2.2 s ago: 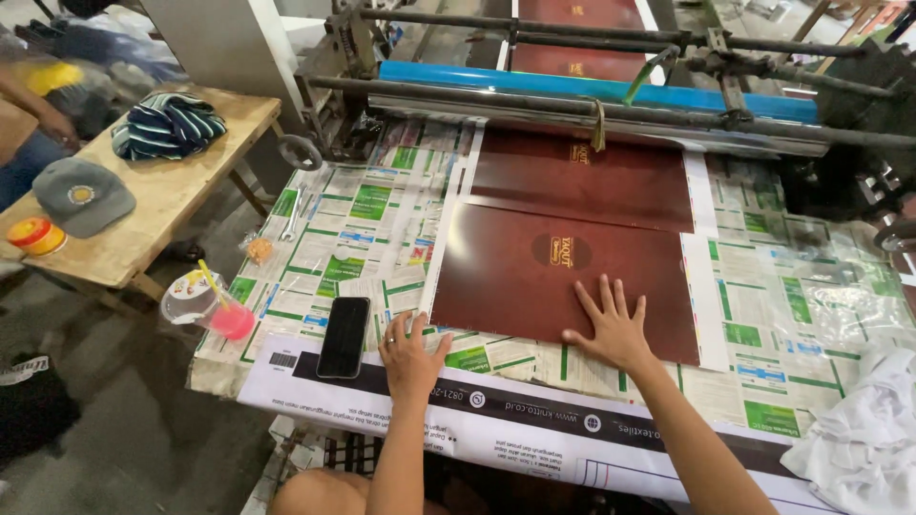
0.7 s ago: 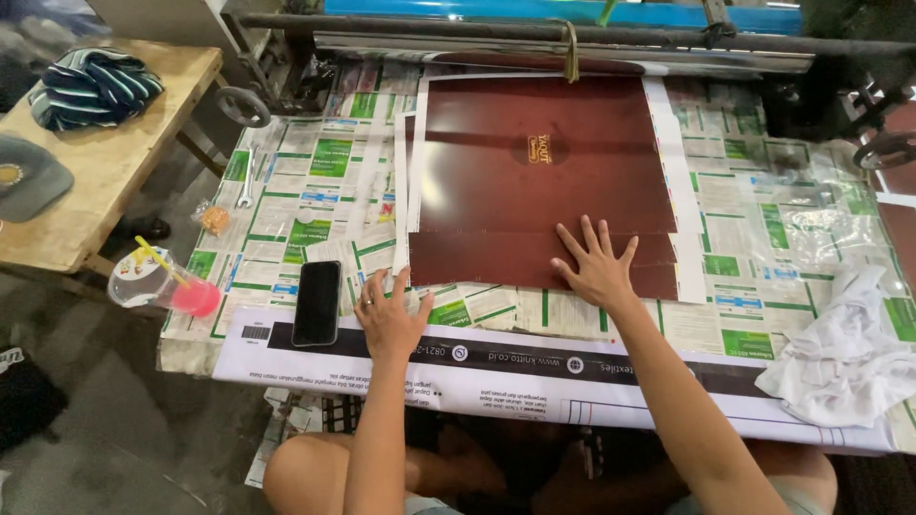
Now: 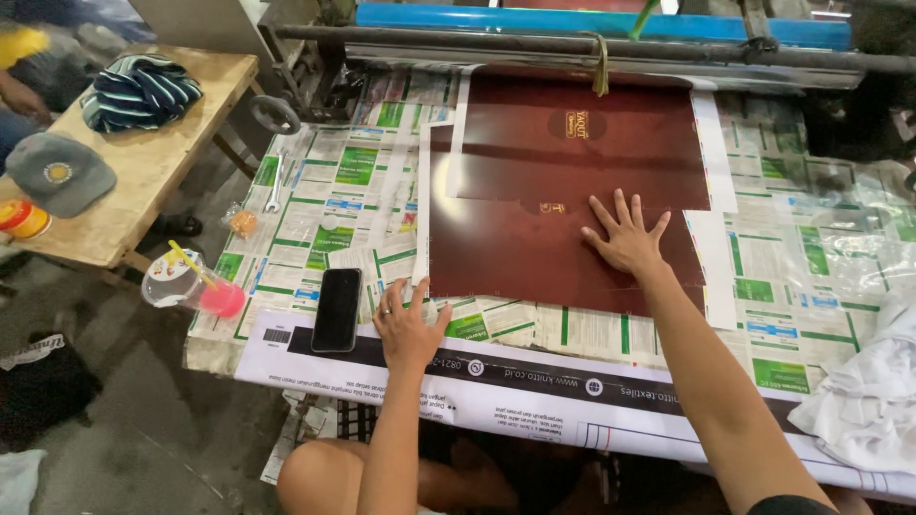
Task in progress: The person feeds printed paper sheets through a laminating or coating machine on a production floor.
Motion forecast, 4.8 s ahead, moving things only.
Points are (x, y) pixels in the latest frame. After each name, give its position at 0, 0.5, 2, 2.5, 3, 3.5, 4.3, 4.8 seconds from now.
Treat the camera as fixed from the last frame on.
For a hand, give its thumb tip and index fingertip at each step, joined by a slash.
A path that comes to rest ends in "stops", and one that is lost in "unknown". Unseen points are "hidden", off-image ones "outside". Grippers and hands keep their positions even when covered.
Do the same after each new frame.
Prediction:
maroon printed sheet with gold logo: (578, 133) (582, 111) hidden hidden hidden hidden hidden hidden
maroon printed sheet with gold logo: (551, 246) (570, 239) (580, 158) (576, 142) (581, 108) (581, 108) hidden hidden
maroon printed sheet with gold logo: hidden hidden (557, 259) (557, 259) (561, 229) (570, 216) (578, 178) (575, 146)
left hand: (448, 309)/(426, 282) (449, 308)/(416, 275) (450, 305)/(430, 282) (450, 307)/(430, 284) (455, 308)/(429, 292) (434, 298)/(395, 272) (446, 303)/(428, 283) (445, 303)/(428, 283)
right hand: (581, 230)/(593, 197) (574, 324)/(588, 265) (582, 257)/(602, 219) (579, 238)/(601, 200) (563, 289)/(582, 230) (598, 293)/(603, 265) (575, 294)/(596, 251) (577, 265)/(597, 220)

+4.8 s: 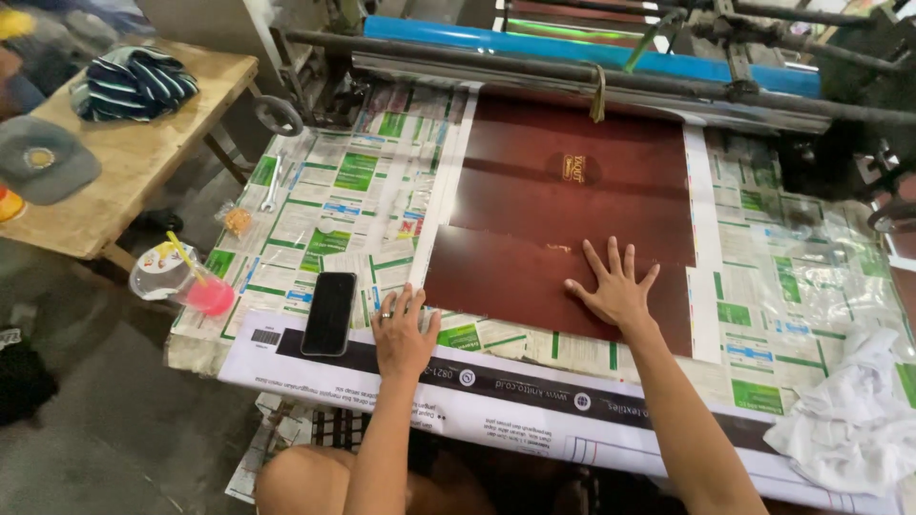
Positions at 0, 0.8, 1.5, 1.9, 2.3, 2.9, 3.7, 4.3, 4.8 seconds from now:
maroon printed sheet with gold logo: (574, 173) (572, 160) (581, 145) hidden hidden hidden hidden hidden hidden
maroon printed sheet with gold logo: (554, 282) (554, 282) (538, 285) (542, 251) (613, 230) (608, 171) (587, 139) (587, 139) hidden
maroon printed sheet with gold logo: hidden hidden hidden hidden (568, 298) (568, 298) (567, 250) (571, 225) (577, 214)
left hand: (436, 314)/(421, 293) (436, 323)/(420, 298) (434, 317)/(396, 279) (434, 310)/(419, 289) (435, 316)/(425, 292) (432, 316)/(418, 294) (434, 318)/(420, 299) (436, 318)/(430, 292) (435, 317)/(433, 296)
right hand: (566, 286)/(588, 245) (567, 258)/(590, 218) (580, 342)/(571, 306) (581, 333)/(586, 301) (566, 334)/(590, 296) (569, 277)/(589, 241) (551, 343)/(566, 286) (587, 305)/(590, 287) (568, 319)/(588, 282)

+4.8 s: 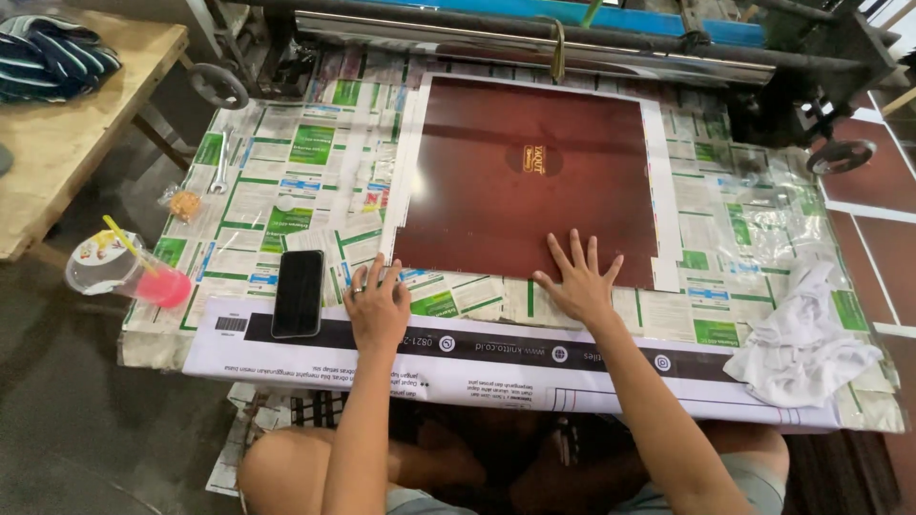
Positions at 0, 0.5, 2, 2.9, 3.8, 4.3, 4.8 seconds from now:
maroon printed sheet with gold logo: (534, 164) (533, 134) (533, 77) hidden hidden hidden hidden
maroon printed sheet with gold logo: (515, 257) (515, 257) (525, 178) (538, 129) (556, 112) stops
maroon printed sheet with gold logo: hidden hidden hidden (518, 236) (518, 236) (523, 212) (522, 193)
left hand: (402, 287)/(397, 265) (399, 287)/(395, 265) (396, 282)/(390, 261) (389, 283)/(374, 259) (413, 292)/(402, 271) (415, 291)/(405, 274) (410, 287)/(395, 277)
right hand: (535, 275)/(551, 236) (533, 242)/(550, 204) (530, 294)/(536, 259) (531, 230)/(548, 194) (550, 243)/(569, 209) (527, 291)/(541, 242) (562, 259)/(553, 244)

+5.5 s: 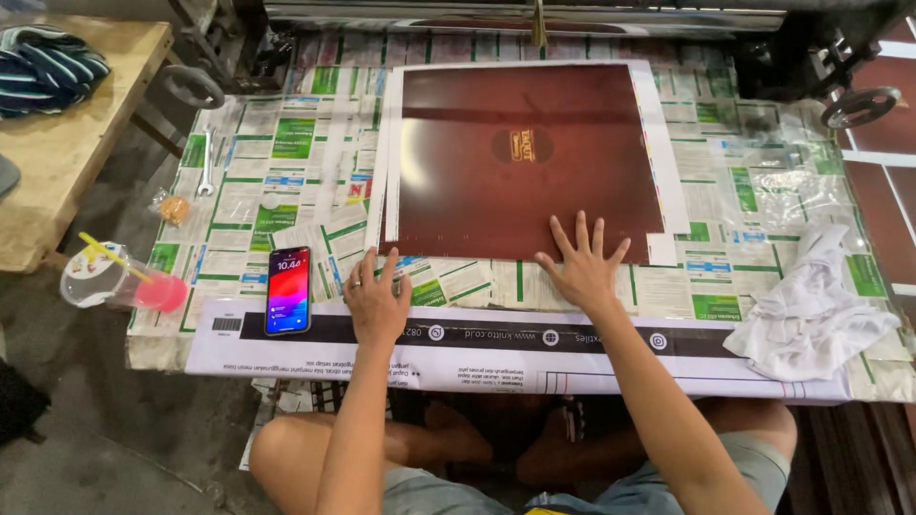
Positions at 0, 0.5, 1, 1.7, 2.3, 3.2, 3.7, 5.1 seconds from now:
maroon printed sheet with gold logo: (524, 149) (528, 106) (528, 78) (549, 62) hidden hidden hidden hidden
maroon printed sheet with gold logo: (515, 246) (515, 246) (515, 246) (534, 171) (529, 157) (528, 103) (527, 75) hidden
maroon printed sheet with gold logo: hidden hidden hidden hidden hidden (496, 188) (496, 188) (515, 127)
left hand: (405, 277)/(389, 246) (408, 280)/(396, 254) (405, 277)/(394, 252) (401, 270)/(366, 243) (403, 272)/(389, 253) (402, 275)/(388, 253) (401, 271)/(386, 250) (403, 272)/(397, 250)
right hand: (537, 256)/(553, 218) (534, 208)/(555, 171) (531, 177)/(555, 141) (546, 254)/(546, 227) (541, 281)/(556, 242) (543, 209)/(560, 172) (524, 201)/(549, 159) (527, 244)/(542, 205)

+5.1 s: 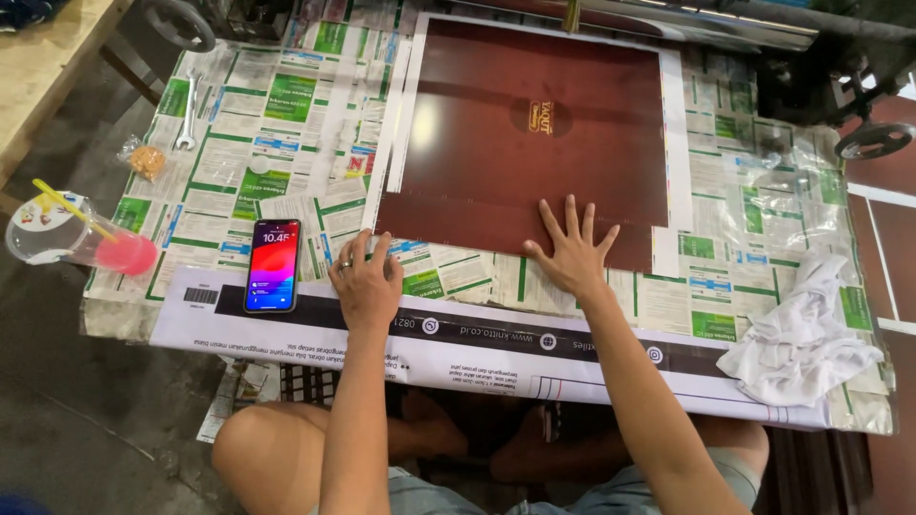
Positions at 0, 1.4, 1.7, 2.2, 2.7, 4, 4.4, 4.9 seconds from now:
maroon printed sheet with gold logo: (540, 122) (570, 46) (570, 46) hidden hidden hidden hidden hidden
maroon printed sheet with gold logo: (508, 230) (526, 175) (535, 159) (535, 152) (549, 105) (587, 48) (587, 48) hidden
maroon printed sheet with gold logo: hidden hidden (523, 245) (523, 245) (523, 245) (554, 185) (574, 146) (550, 135)
left hand: (392, 262)/(387, 238) (389, 260)/(371, 233) (387, 261)/(344, 225) (392, 262)/(379, 239) (393, 262)/(381, 239) (393, 259)/(367, 229) (390, 262)/(379, 238) (389, 262)/(379, 241)
right hand: (524, 243)/(543, 203) (514, 269)/(529, 209) (532, 232)/(536, 203) (522, 273)/(539, 233) (532, 224)/(554, 183) (533, 274)/(537, 224) (557, 237)/(563, 210) (531, 261)/(551, 221)

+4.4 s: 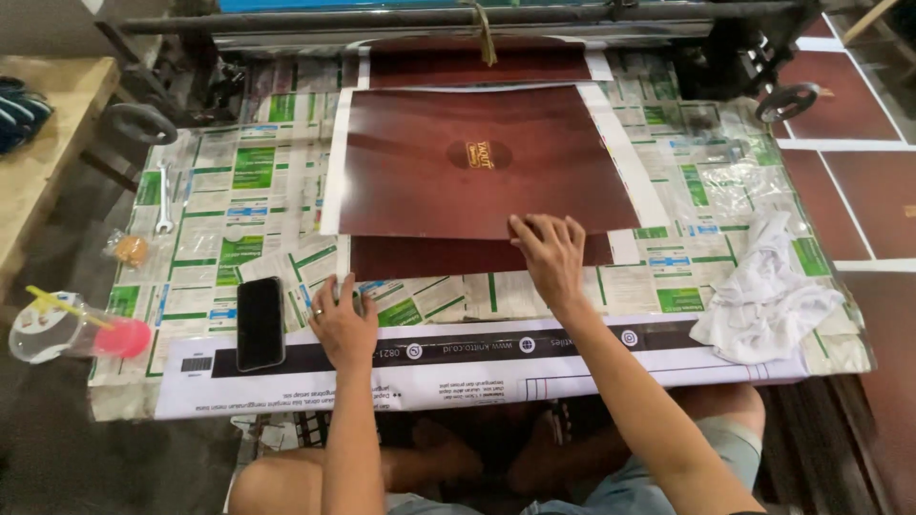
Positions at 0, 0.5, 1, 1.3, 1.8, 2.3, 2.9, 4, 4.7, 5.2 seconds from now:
maroon printed sheet with gold logo: (479, 159) (469, 152) (472, 119) (471, 110) (475, 77) (475, 77) hidden hidden hidden hidden
maroon printed sheet with gold logo: (465, 256) (465, 256) (465, 256) (465, 256) (466, 193) (470, 193) (461, 165) (469, 98) (465, 62) (465, 62)
maroon printed sheet with gold logo: hidden hidden hidden hidden hidden (476, 268) (476, 268) (476, 268) (474, 191) (473, 176)
left hand: (364, 296)/(349, 276) (363, 296)/(350, 278) (363, 297)/(351, 279) (364, 300)/(351, 281) (361, 297)/(349, 279) (352, 293)/(328, 266) (366, 293)/(355, 277) (363, 298)/(352, 282) (354, 293)/(335, 271) (376, 291)/(358, 281)
right hand: (513, 243)/(514, 217) (496, 269)/(508, 229) (495, 231)/(508, 193) (491, 220)/(506, 182) (478, 257)/(489, 204) (514, 253)/(512, 232) (501, 265)/(512, 227) (489, 194)/(504, 156) (495, 283)/(491, 236) (498, 281)/(503, 245)

